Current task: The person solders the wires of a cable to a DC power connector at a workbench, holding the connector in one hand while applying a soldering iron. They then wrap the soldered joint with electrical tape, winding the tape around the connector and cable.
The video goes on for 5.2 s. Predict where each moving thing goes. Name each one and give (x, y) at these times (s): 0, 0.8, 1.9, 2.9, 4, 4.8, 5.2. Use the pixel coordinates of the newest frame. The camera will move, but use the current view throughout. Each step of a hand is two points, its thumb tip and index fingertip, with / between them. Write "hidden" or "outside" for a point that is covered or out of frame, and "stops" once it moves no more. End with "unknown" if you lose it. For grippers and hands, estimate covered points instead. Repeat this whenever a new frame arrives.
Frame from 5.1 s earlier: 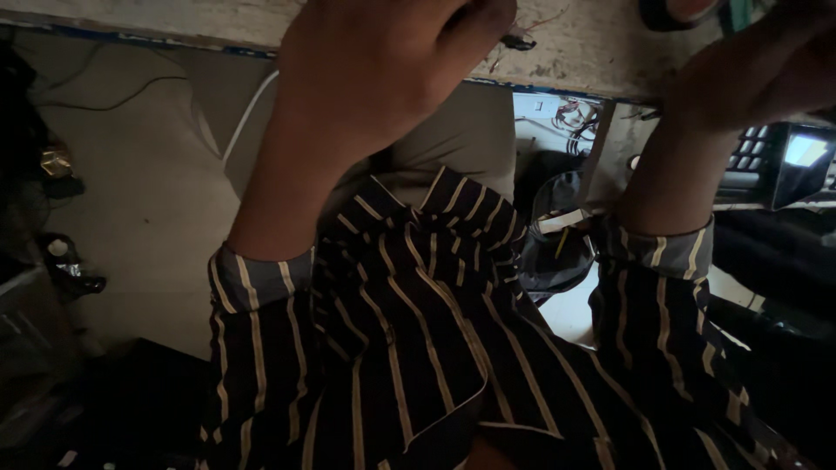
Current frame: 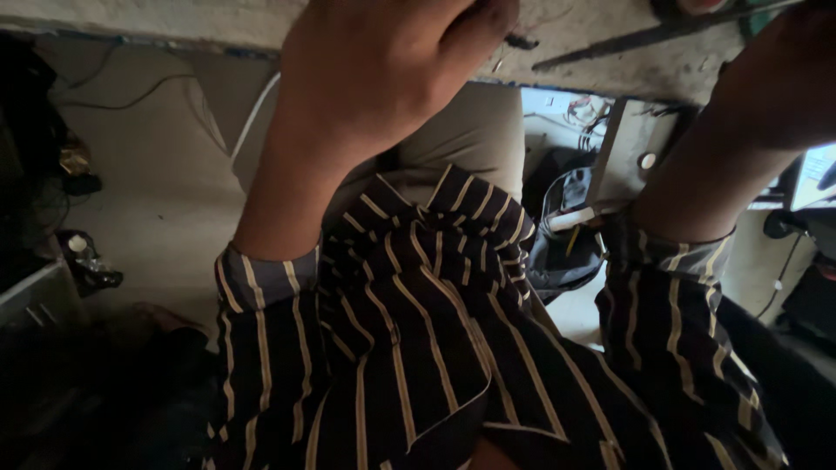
black cable with DC connector: hidden (457, 38) (184, 34) (152, 71) (323, 195) stops
right hand: (820, 26)/(790, 25) outside/(783, 36) unknown

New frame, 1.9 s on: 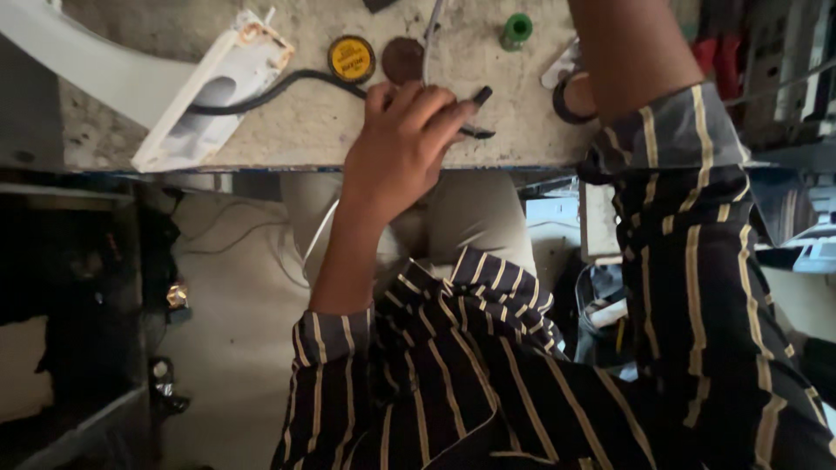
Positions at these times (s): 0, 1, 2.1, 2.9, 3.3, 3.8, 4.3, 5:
black cable with DC connector: (358, 90) (342, 107) (416, 196) stops
left hand: (456, 138)/(466, 108) (454, 162)/(470, 112) (433, 209)/(441, 173) (430, 194)/(421, 151) (442, 213)/(431, 177) (432, 217)/(426, 187) (435, 215)/(431, 188) (434, 229)/(431, 193)
right hand: (829, 207)/(684, 226) outside (680, 409)/(597, 403) (534, 159)/(540, 158) (527, 183)/(533, 180) (522, 187)/(529, 185) (550, 171)/(549, 171) (523, 194)/(525, 187)

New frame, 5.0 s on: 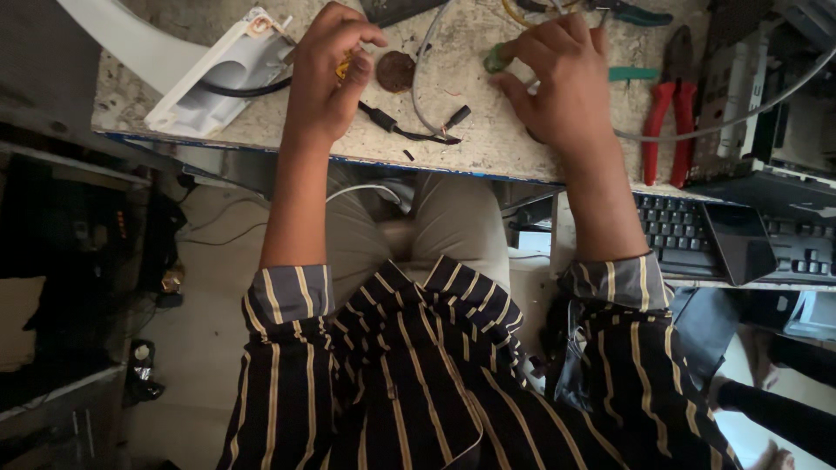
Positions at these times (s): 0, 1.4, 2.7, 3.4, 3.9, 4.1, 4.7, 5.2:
left hand: (370, 61)/(379, 42) (350, 79)/(376, 55) (349, 88)/(379, 62) (345, 91)/(377, 66) (366, 97)/(376, 63) (354, 105)/(380, 82) (333, 90)/(373, 67) (325, 83)/(368, 61)
right hand: (506, 81)/(510, 64) (531, 79)/(523, 72) (521, 89)/(516, 82) (510, 91)/(506, 83) (521, 343)/(516, 338) (452, 339)/(465, 351) (493, 357)/(508, 408) (484, 263)/(488, 270)

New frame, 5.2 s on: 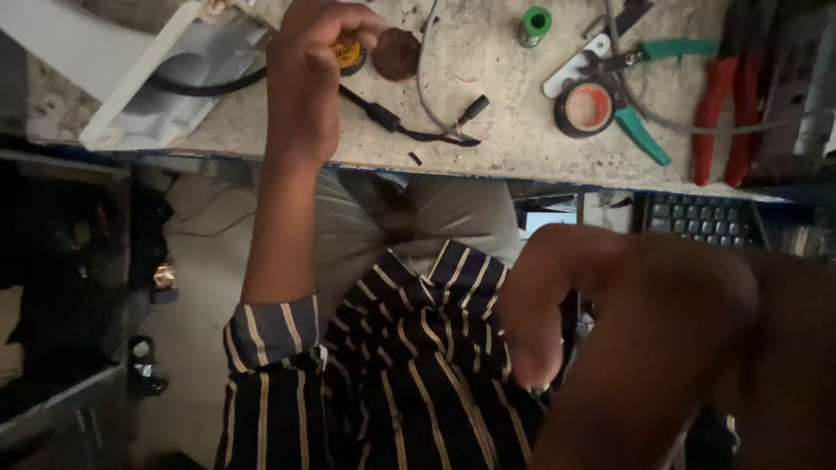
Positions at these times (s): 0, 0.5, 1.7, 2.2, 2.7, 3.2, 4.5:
black cable with DC connector: (380, 115) (372, 117) (349, 132) (394, 146) (396, 159) (339, 130) (325, 124)
grey multi-wire cable: (422, 65) (422, 65) (452, 66) (534, 154) (447, 141) (478, 136) (476, 84)
left hand: (313, 63)/(373, 24) (413, 113)/(400, 94) (357, 159)/(347, 143) (398, 168)/(383, 159) (408, 182)/(402, 170) (462, 184)/(454, 174) (426, 152)/(420, 146)
right hand: (588, 365)/(588, 369) (555, 55)/(527, 55) outside (657, 122)/(662, 94) (517, 127)/(473, 123) (539, 118)/(502, 118) (478, 143)/(478, 128)

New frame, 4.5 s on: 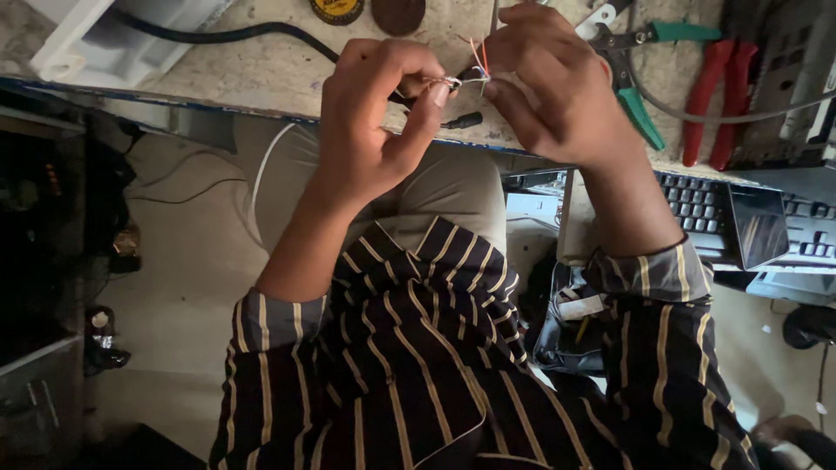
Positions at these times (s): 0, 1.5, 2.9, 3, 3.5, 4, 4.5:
black cable with DC connector: (329, 54) (321, 65) (317, 68) (319, 70) (324, 75) stops
grey multi-wire cable: (495, 18) (492, 17) (489, 25) (488, 26) (491, 31) (491, 33) (454, 38)
left hand: (441, 88)/(437, 79) (447, 113)/(433, 111) (454, 99)/(435, 81) (455, 99)/(437, 81) (461, 99)/(448, 88) (455, 101)/(458, 85) (451, 111)/(456, 102)
right hand: (491, 86)/(494, 68) (493, 88)/(494, 73) (495, 90)/(478, 79) (496, 91)/(475, 78) (491, 90)/(475, 80) (501, 93)/(483, 82) (490, 97)/(461, 66)

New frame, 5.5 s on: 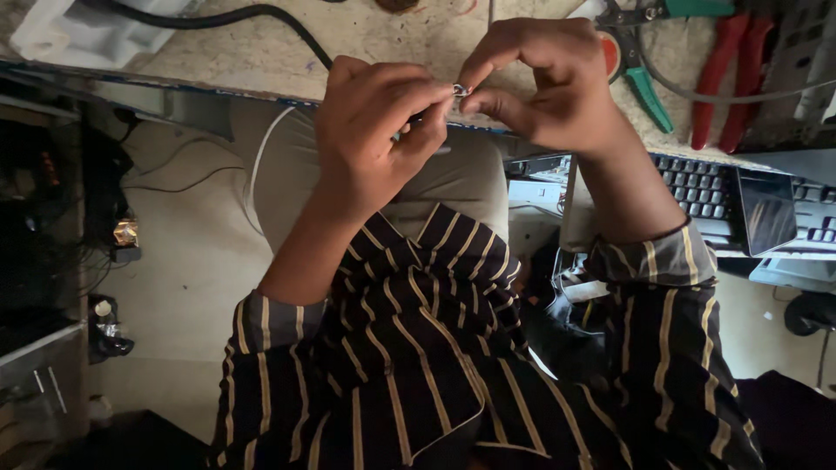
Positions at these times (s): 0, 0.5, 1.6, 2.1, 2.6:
grey multi-wire cable: (491, 13) (502, 3) (460, 89) (463, 98) (452, 58)
right hand: (459, 102)/(477, 81) (466, 91)/(480, 75) (465, 90)/(474, 88) (466, 103)/(475, 85) (599, 84)/(619, 56)

